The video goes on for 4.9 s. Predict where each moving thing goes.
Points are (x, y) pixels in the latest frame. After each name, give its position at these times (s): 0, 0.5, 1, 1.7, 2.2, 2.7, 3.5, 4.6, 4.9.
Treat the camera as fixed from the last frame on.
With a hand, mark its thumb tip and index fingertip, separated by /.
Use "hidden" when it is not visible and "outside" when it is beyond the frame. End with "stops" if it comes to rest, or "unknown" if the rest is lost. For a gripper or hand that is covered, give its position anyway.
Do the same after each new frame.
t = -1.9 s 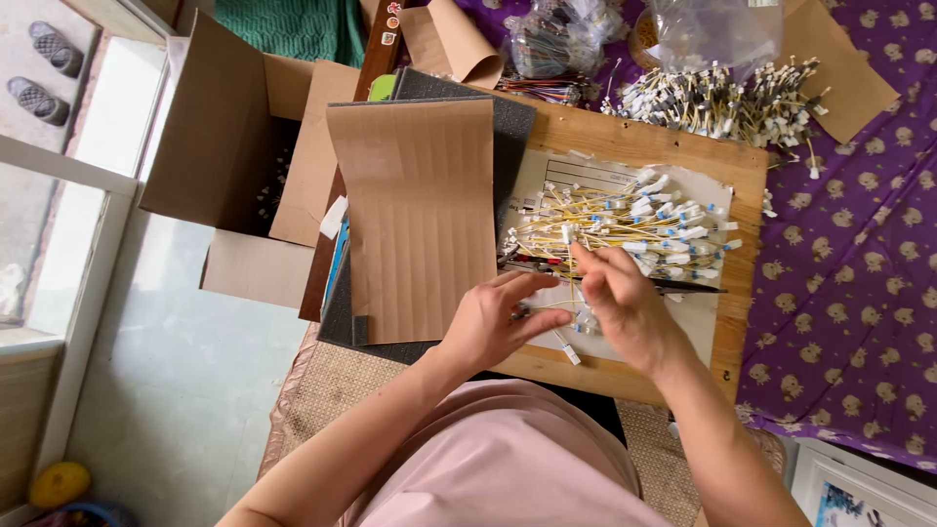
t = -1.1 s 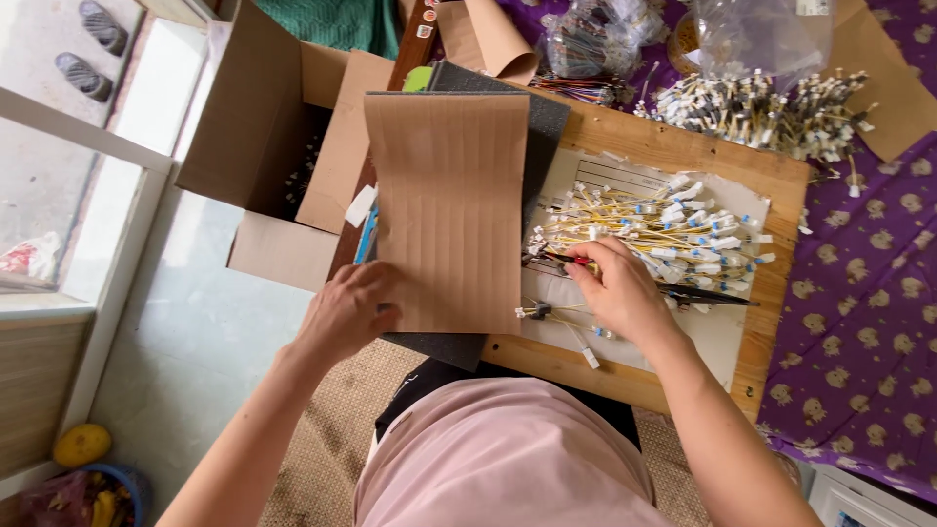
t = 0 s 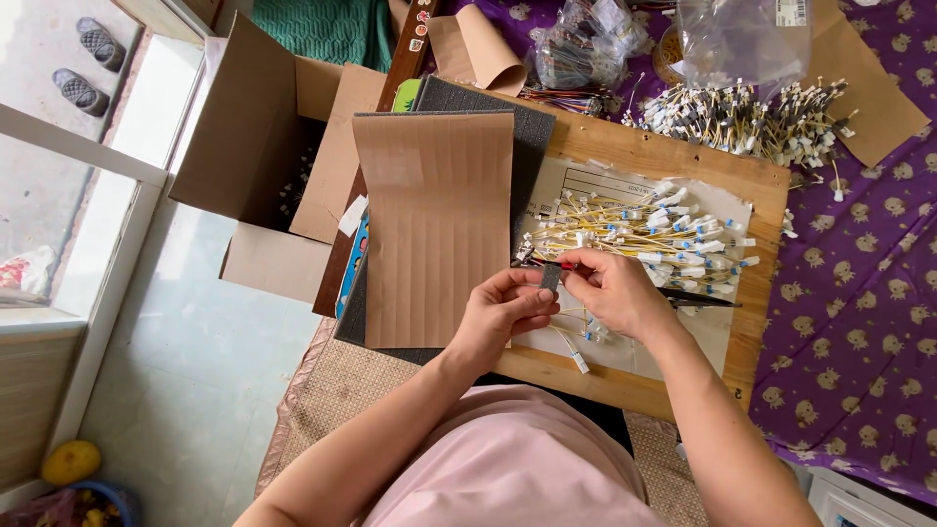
small gray foam pad: (550, 277) (547, 269) (556, 273) (560, 280) (570, 283) (565, 283) (563, 308) (562, 297) (556, 286)
yellow wire with white connectors: (562, 265) (560, 267) (576, 282) (574, 281) (586, 281) (588, 278) (576, 312) (574, 302) (570, 290)
left hand: (551, 294)/(539, 280) (548, 272)/(540, 279) (506, 234)/(560, 269) (528, 250)/(554, 259) (564, 290)/(564, 294) (550, 277)/(553, 294) (563, 323)/(571, 285) (559, 311)/(554, 279) (554, 306)/(548, 267)
right hand: (565, 279)/(555, 265) (568, 281)/(556, 265) (569, 286)/(568, 283) (574, 291)/(567, 289) (589, 277)/(588, 279) (584, 283)/(592, 269) (565, 308)/(563, 310) (564, 298)/(564, 298) (570, 294)/(568, 291)

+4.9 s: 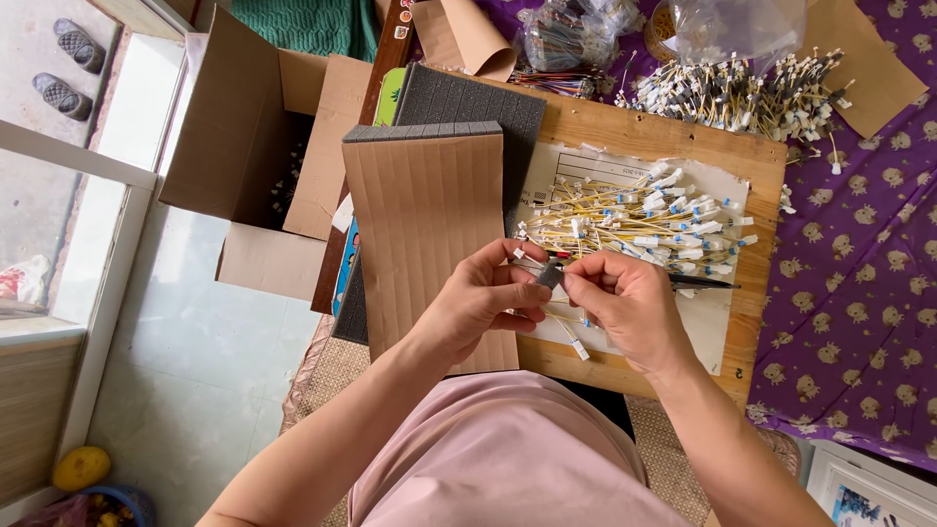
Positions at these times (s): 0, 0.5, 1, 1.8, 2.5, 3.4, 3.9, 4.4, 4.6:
brown backing sheet with gray foam pads: (433, 249) (433, 249) (433, 249) (433, 249) (433, 249) (432, 264) (428, 253) (434, 246) (409, 215)
small gray foam pad: (550, 275) (552, 274) (545, 288) (544, 305) hidden (529, 309) (529, 309) hidden hidden
yellow wire with white connectors: (565, 278) (566, 280) (559, 295) (556, 307) hidden (555, 316) (555, 316) hidden hidden
yellow wire with white connectors: hidden hidden hidden hidden hidden hidden (567, 266) (548, 271) (552, 304)
left hand: (549, 295)/(542, 257) (550, 292)/(542, 250) (528, 256)/(544, 246) (540, 324)/(567, 239) (535, 310)/(548, 298) (418, 165)/(427, 153) (406, 156)/(404, 143) (377, 171)/(380, 120) (355, 122)/(359, 104)
right hand: (566, 282)/(563, 280) (570, 282)/(570, 274) (559, 307)/(558, 298) (551, 310)/(559, 314) (590, 289)/(585, 287) (588, 298)/(547, 281) (570, 286)/(557, 284) (571, 283)/(564, 283) (589, 298)/(581, 307)

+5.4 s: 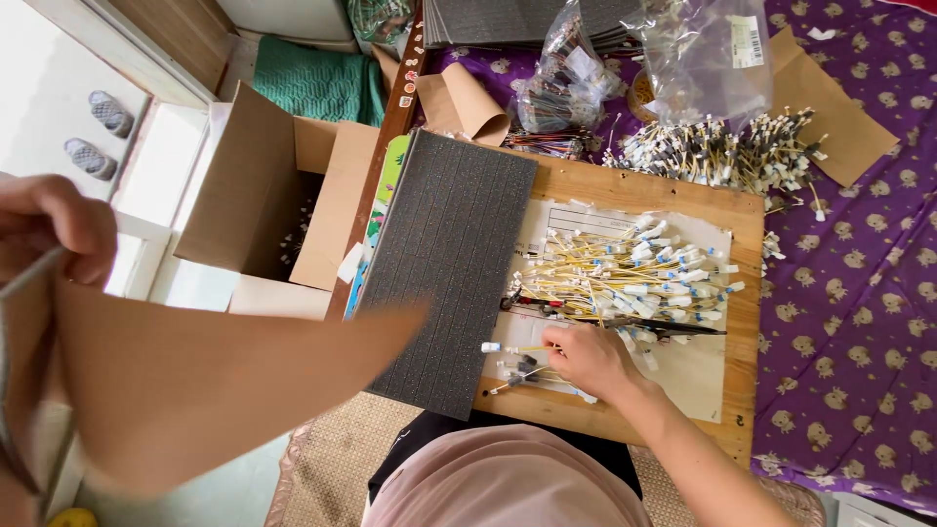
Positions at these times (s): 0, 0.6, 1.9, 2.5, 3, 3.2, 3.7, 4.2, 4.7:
brown backing sheet with gray foam pads: (183, 373) (433, 320) (430, 295) (430, 295) (430, 295) (430, 295) (430, 295) (430, 295) (453, 307)
yellow wire with white connectors: (539, 348) (577, 318) (557, 304) (560, 305) (559, 319) (556, 326) (557, 338) (559, 350) (559, 350)
small gray foam pad: hidden hidden (540, 308) (543, 305) (544, 318) (542, 317) (539, 335) (536, 351) (536, 351)
left hand: (46, 203)/(76, 243) (478, 254)/(500, 239) (538, 315)/(532, 318) (540, 309)/(538, 345) (548, 333)/(540, 297) (525, 300)/(536, 287) (549, 348)/(549, 314) (466, 216)/(468, 215) (486, 245)/(478, 236)
right hand: (548, 352)/(553, 354) (590, 323)/(578, 317) (556, 314)/(538, 300) (557, 300)/(553, 302) (564, 319)/(560, 327) (563, 323)/(554, 325) (552, 345)/(546, 349) (595, 248)/(588, 248) (629, 200)/(626, 195)

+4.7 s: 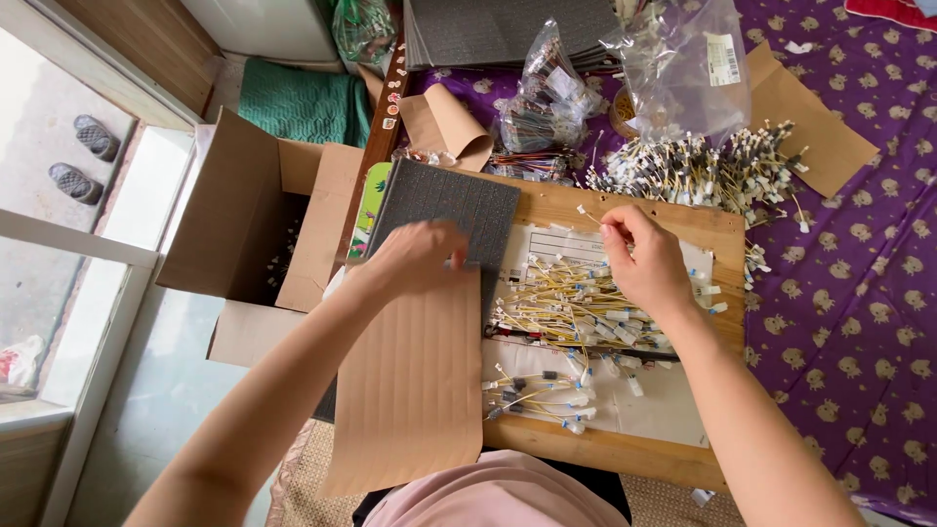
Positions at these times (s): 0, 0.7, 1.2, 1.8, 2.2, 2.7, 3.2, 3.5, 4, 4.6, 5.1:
brown backing sheet with gray foam pads: (410, 366) (398, 374) (373, 360) (373, 360) (373, 360) (373, 360) (373, 360) (373, 360) (398, 341) (404, 361) (403, 360)
yellow wire with white connectors: (603, 225) (521, 332) (535, 333) (534, 332) (528, 365) (532, 365) (550, 383) (522, 380) hidden hidden hidden
small gray foam pad: hidden hidden (505, 355) (517, 334) (512, 370) (514, 361) hidden hidden hidden hidden hidden
bunch of yellow wires with white connectors: hidden hidden hidden hidden hidden hidden hidden (546, 292) (570, 273) (601, 238) (599, 250)
left hand: (464, 276)/(456, 266) (458, 293)/(454, 271) (501, 363)/(493, 346) (519, 334)/(508, 342) (495, 333)/(523, 353) (487, 343)/(503, 316) (513, 389)/(514, 373) (459, 317)/(471, 311) (435, 225)/(433, 209) (451, 289)/(465, 257) (454, 294)/(443, 270)
right hand: (604, 230)/(602, 224) (524, 335)/(520, 331) (539, 345)/(527, 338) (535, 344)/(528, 335) (531, 366)/(529, 368) (529, 372)/(532, 380) (553, 339)/(543, 351) (549, 312)/(546, 296) (562, 276)/(563, 270) (581, 229)/(571, 235) (577, 255)/(556, 252)

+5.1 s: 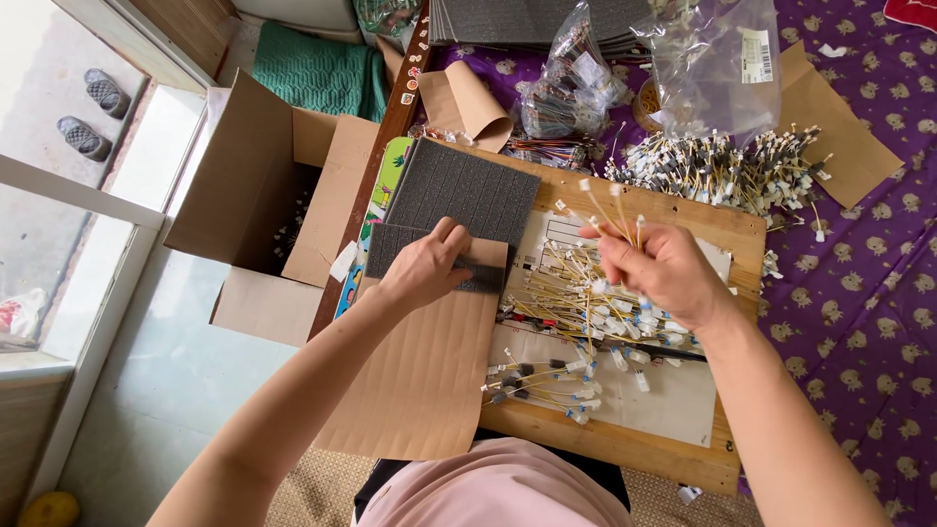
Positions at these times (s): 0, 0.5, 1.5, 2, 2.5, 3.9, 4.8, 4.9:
brown backing sheet with gray foam pads: (416, 340) (424, 306) (424, 306) (424, 306) (424, 306) (424, 306) (422, 312) (418, 332)
bunch of yellow wires with white connectors: (627, 242) (564, 310) (575, 323) (589, 320) (593, 336) (591, 370) (601, 326) (607, 324)
small gray foam pad: (463, 259) (470, 274) (531, 327) (531, 324) (529, 339) hidden hidden hidden
left hand: (468, 277)/(460, 252) (472, 282)/(453, 279) (529, 330)/(521, 335) (528, 334)/(539, 371) (543, 356)/(535, 294) (529, 365)/(525, 351) (448, 203)/(452, 163) (461, 232)/(452, 222)
right hand: (603, 245)/(581, 241) (542, 324)/(533, 314) (541, 321)/(534, 317) (553, 321)/(553, 316) (550, 336)/(549, 330) (562, 351)/(551, 358) (563, 326)/(561, 321) (568, 325)/(567, 316)

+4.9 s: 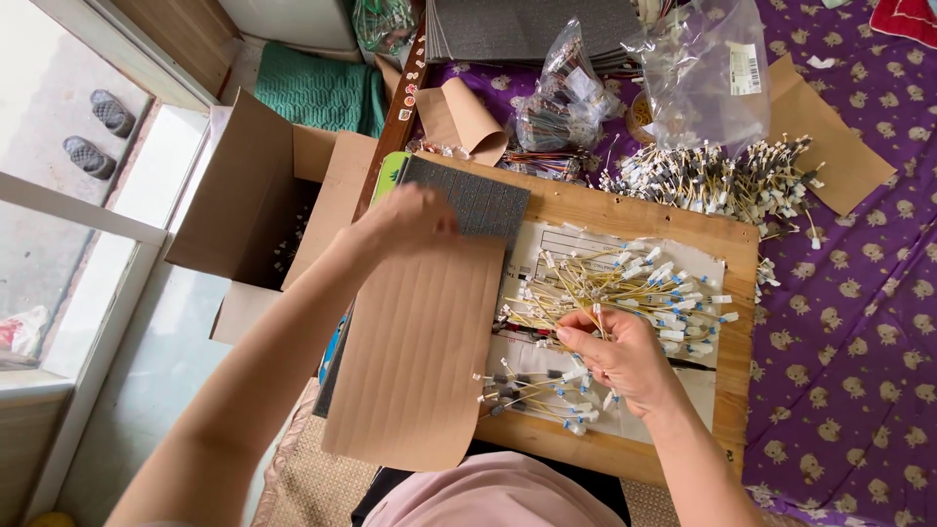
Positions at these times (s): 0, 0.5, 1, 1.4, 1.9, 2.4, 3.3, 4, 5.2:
brown backing sheet with gray foam pads: (414, 344) (414, 357) (413, 356) (417, 356) (412, 338) (412, 338) (413, 350) (428, 223) (461, 239)
bunch of yellow wires with white connectors: (600, 334) (560, 329) (560, 319) (560, 322) (565, 329) (566, 331) (585, 332) (587, 331) (583, 358)
small gray foam pad: hidden hidden (460, 276) (469, 276) (525, 336) (524, 332) (532, 340) (532, 341) (525, 338)
left hand: (456, 245)/(448, 235) (452, 278)/(454, 263) (450, 287)/(458, 266) (464, 298)/(455, 276) (522, 343)/(515, 348) (529, 332)/(521, 346) (446, 304)/(458, 251) (410, 103)/(389, 116) (478, 303)/(530, 331)
right hand: (562, 335)/(561, 326) (527, 343)/(529, 329) (538, 342)/(542, 336) (541, 343)/(538, 332) (542, 341)/(530, 327) (543, 343)/(533, 326) (553, 343)/(549, 332) (551, 340)/(553, 346) (545, 362)/(542, 359)

